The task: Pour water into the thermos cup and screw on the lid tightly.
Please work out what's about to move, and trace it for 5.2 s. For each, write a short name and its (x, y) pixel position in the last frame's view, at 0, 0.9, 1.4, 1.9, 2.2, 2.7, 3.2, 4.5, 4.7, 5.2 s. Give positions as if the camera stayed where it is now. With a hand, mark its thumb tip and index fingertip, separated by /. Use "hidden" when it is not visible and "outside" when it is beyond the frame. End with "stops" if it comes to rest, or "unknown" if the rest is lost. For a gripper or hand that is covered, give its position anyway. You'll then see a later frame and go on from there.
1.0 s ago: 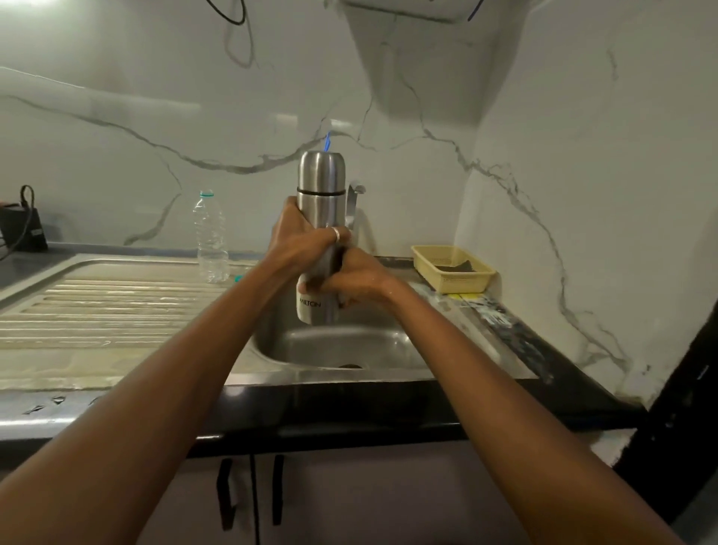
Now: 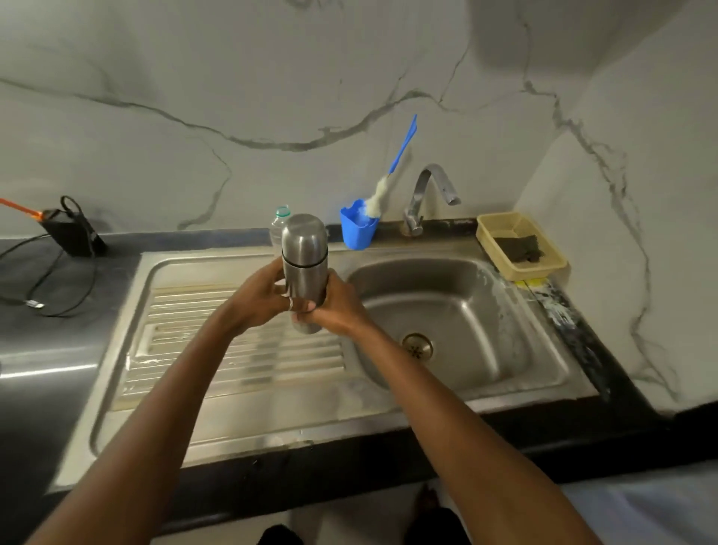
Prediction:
stainless steel thermos: (305, 270) (294, 288) (282, 290) stops
clear plastic bottle: (279, 234) (279, 234) (279, 234) (279, 234) (286, 245) (288, 243) (297, 215) (296, 217) (296, 214) (293, 220)
teal bottle cap: (316, 276) (316, 276) (316, 276) (316, 276) (313, 274) (317, 269) (310, 174) (307, 181) (304, 176) (297, 180)
left hand: (315, 311)/(312, 269) (296, 324)/(294, 281) (291, 322)/(279, 283) (256, 279)/(245, 249) (298, 261)/(282, 218) (296, 246)/(279, 222) (301, 230)/(290, 191) (299, 230)/(298, 190) (299, 229)/(300, 190) (306, 229)/(294, 195)
right hand: (289, 316)/(312, 282) (282, 324)/(303, 300) (274, 330)/(286, 299) (336, 275)/(330, 277) (314, 273)/(313, 267) (317, 262)/(318, 257) (310, 175)/(304, 161) (294, 167)/(320, 179) (286, 166)/(314, 172) (285, 161)/(309, 183)

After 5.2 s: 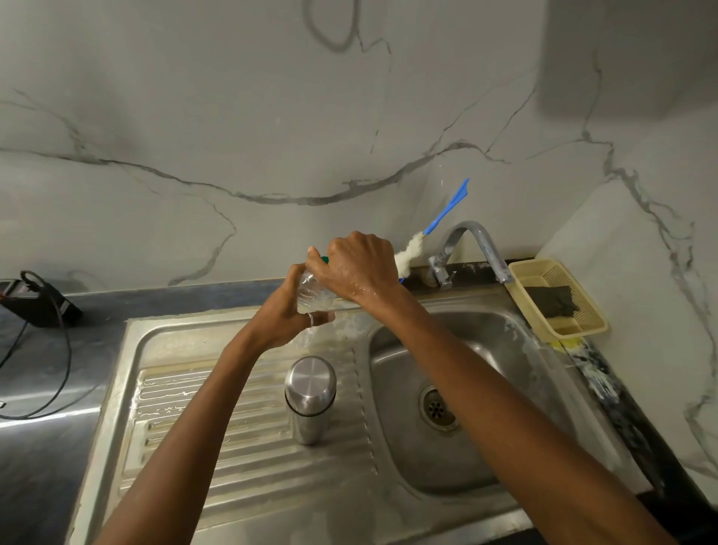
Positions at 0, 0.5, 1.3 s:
clear plastic bottle: (314, 292) (307, 288) (310, 307)
teal bottle cap: (325, 260) (308, 260) (311, 280)
left hand: (335, 316)/(317, 269) (324, 304)/(296, 265) (314, 331)/(300, 286)
right hand: (313, 241)/(343, 268) (324, 302)/(328, 278) (307, 328)/(321, 293)

